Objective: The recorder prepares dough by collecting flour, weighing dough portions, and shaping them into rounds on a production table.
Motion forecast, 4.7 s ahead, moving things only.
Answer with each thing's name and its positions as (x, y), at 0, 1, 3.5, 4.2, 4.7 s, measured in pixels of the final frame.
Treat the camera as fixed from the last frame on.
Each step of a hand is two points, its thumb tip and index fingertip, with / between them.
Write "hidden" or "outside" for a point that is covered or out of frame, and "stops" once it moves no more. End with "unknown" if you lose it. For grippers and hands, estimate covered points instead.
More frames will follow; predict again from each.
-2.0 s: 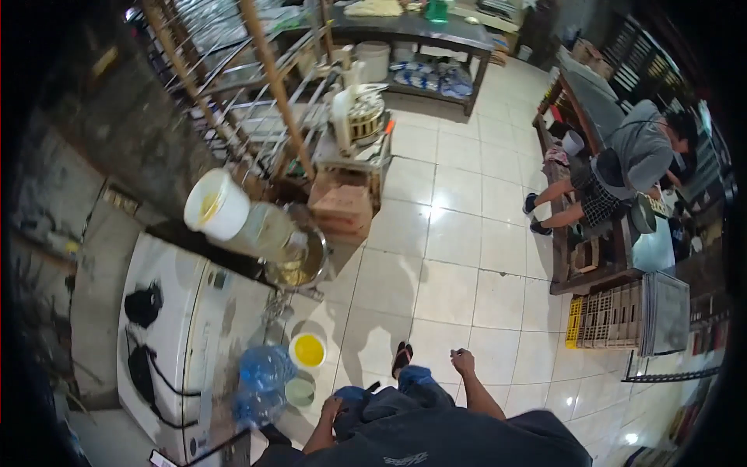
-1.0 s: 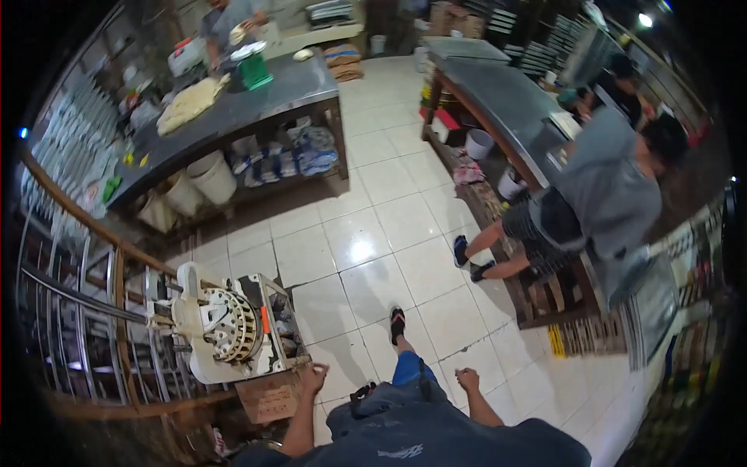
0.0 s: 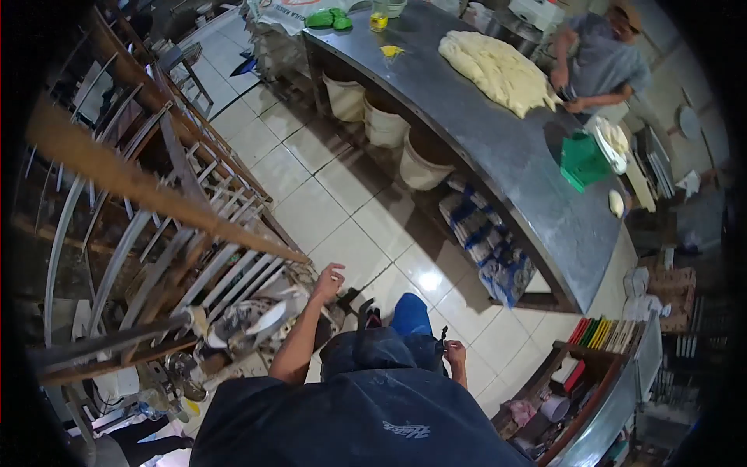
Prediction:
left hand: (341, 283)/(343, 272) (251, 160)/(250, 163) outside (241, 7)/(235, 13) outside
right hand: (446, 340)/(446, 341) (333, 96)/(338, 99) outside (282, 0)/(285, 2) (278, 6)/(281, 7)

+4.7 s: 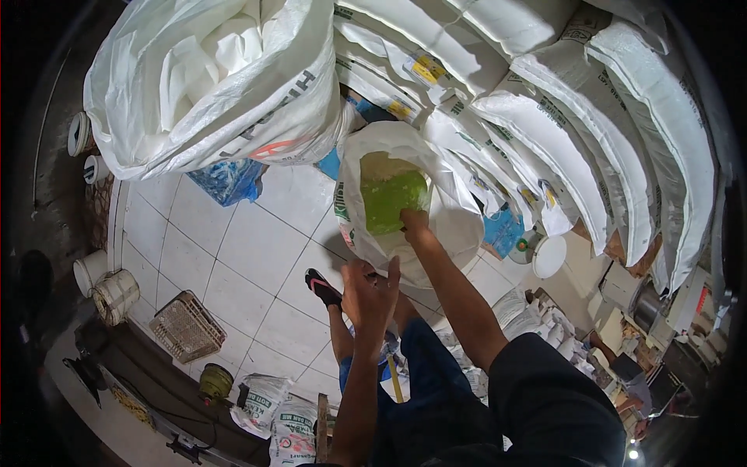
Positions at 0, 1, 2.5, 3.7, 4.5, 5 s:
green plastic plate: (394, 198) (408, 200) outside outside outside outside
left hand: (385, 265)/(371, 268) (382, 263)/(380, 277) (171, 282)/(167, 280) (376, 411)/(377, 407) (501, 462)/(501, 457) (528, 466)/(526, 465)
right hand: (395, 228)/(400, 218) (413, 194)/(417, 188) (389, 422)/(395, 407) outside outside outside

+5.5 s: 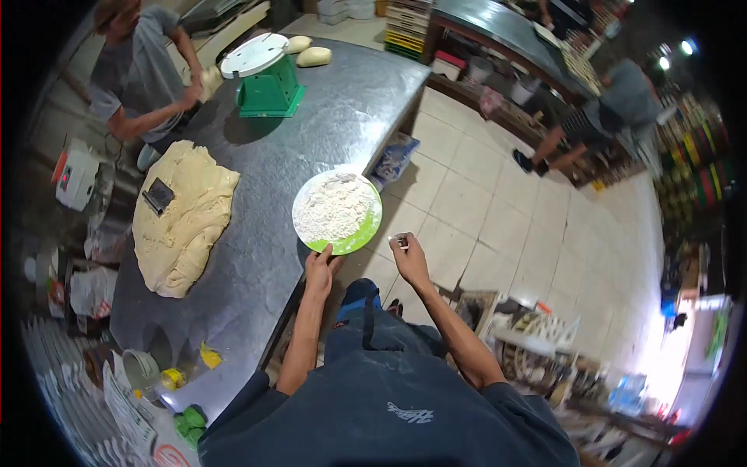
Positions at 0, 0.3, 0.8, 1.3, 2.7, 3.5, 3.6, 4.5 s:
green plastic plate: (337, 212) (330, 157) (324, 134) stops
left hand: (331, 245)/(331, 238) (329, 190)/(330, 189) (326, 192)/(327, 205) (371, 164)/(370, 175) (448, 102)/(452, 108) (424, 96)/(429, 101) (427, 94)/(431, 99) (419, 76)/(427, 76)
right hand: (393, 239)/(400, 238) (369, 168)/(371, 162) (335, 154)/(326, 147) (353, 95)/(348, 98) (300, 67)/(298, 71) (315, 123)/(313, 130) (334, 114)/(331, 124) (304, 49)/(297, 58)

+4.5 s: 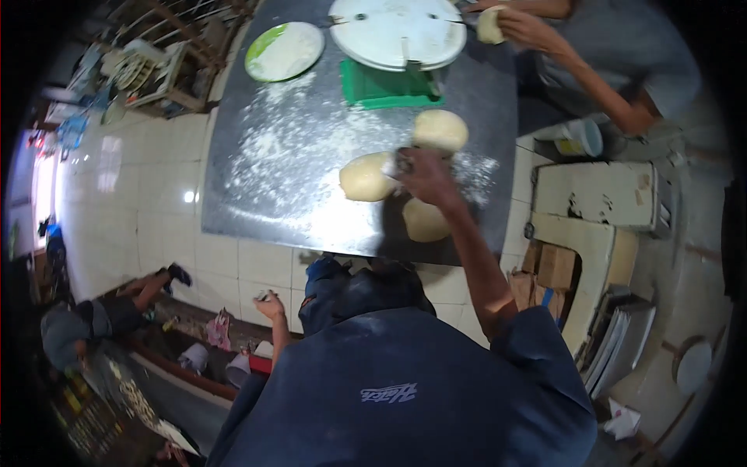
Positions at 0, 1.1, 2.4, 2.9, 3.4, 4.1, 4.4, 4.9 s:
round dough portion: (427, 219) (438, 221) (270, 160) (268, 160) (266, 163) (281, 164) (277, 169) (275, 159)
left hand: (268, 289)/(260, 293) (201, 201)/(202, 200) (273, 174)/(259, 150) (265, 154)/(250, 138) (266, 171)/(257, 149) (268, 128)/(270, 140) (236, 164)/(229, 160) (210, 187)/(205, 182)
right hand: (398, 178)/(399, 155) (453, 208)/(479, 217) (457, 137)/(461, 135) (481, 221)/(493, 212) (448, 157)/(470, 156) (358, 194)/(369, 176) (283, 159)/(313, 142) (261, 172)/(260, 164)

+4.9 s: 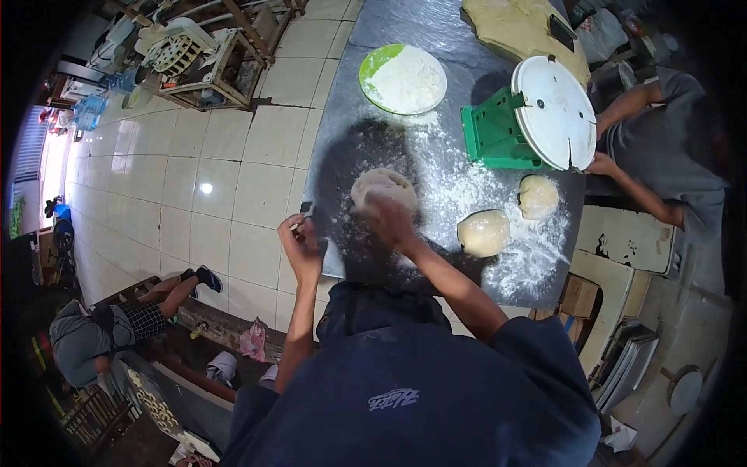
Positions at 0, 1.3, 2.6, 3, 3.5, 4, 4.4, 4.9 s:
round dough portion: (383, 197) (389, 208) (378, 201) (512, 240) (559, 233) stops
round dough portion: hidden (537, 269) (537, 269) (537, 269) (532, 268) (510, 227) (407, 187) (413, 202)
left hand: (312, 225)/(302, 216) (410, 215)/(406, 180) (370, 196)/(353, 183) (493, 228)/(486, 214) (519, 247)/(511, 236) (421, 212)/(409, 200) (333, 233)/(327, 216) (353, 215)/(350, 205)
right hand: (369, 212)/(367, 201) (382, 219)/(386, 190) (394, 212)/(411, 214) (533, 241)/(530, 229) (541, 256)/(544, 261) (474, 211)/(485, 208) (413, 172)/(424, 171) (387, 185)/(412, 158)

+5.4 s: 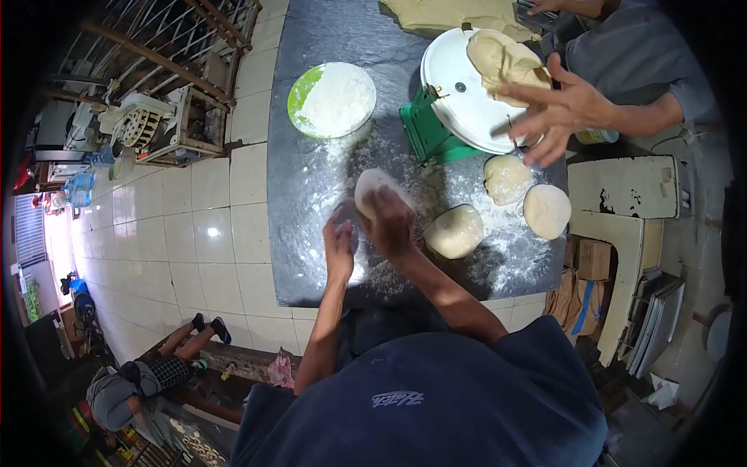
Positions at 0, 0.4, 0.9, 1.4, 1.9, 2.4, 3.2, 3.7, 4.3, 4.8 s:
round dough portion: (381, 198) (361, 200) (354, 231) (354, 219) (347, 224) (350, 229) (356, 227) stops
left hand: (346, 224)/(344, 214) (331, 220)/(322, 212) (356, 209)/(358, 198) (363, 230)/(365, 209) (334, 230)/(339, 212) (363, 217)/(368, 196) (365, 222)/(363, 188) (367, 240)/(371, 208) (367, 233)/(370, 203) (342, 238)/(330, 231)
right hand: (361, 207)/(367, 195) (356, 184)/(367, 176) (340, 218)/(344, 205) (354, 240)/(352, 227) (328, 239)/(326, 223) (353, 230)/(346, 215) (362, 229)/(361, 200) (342, 236)/(344, 205) (364, 220)/(372, 198) (373, 218)/(391, 204)

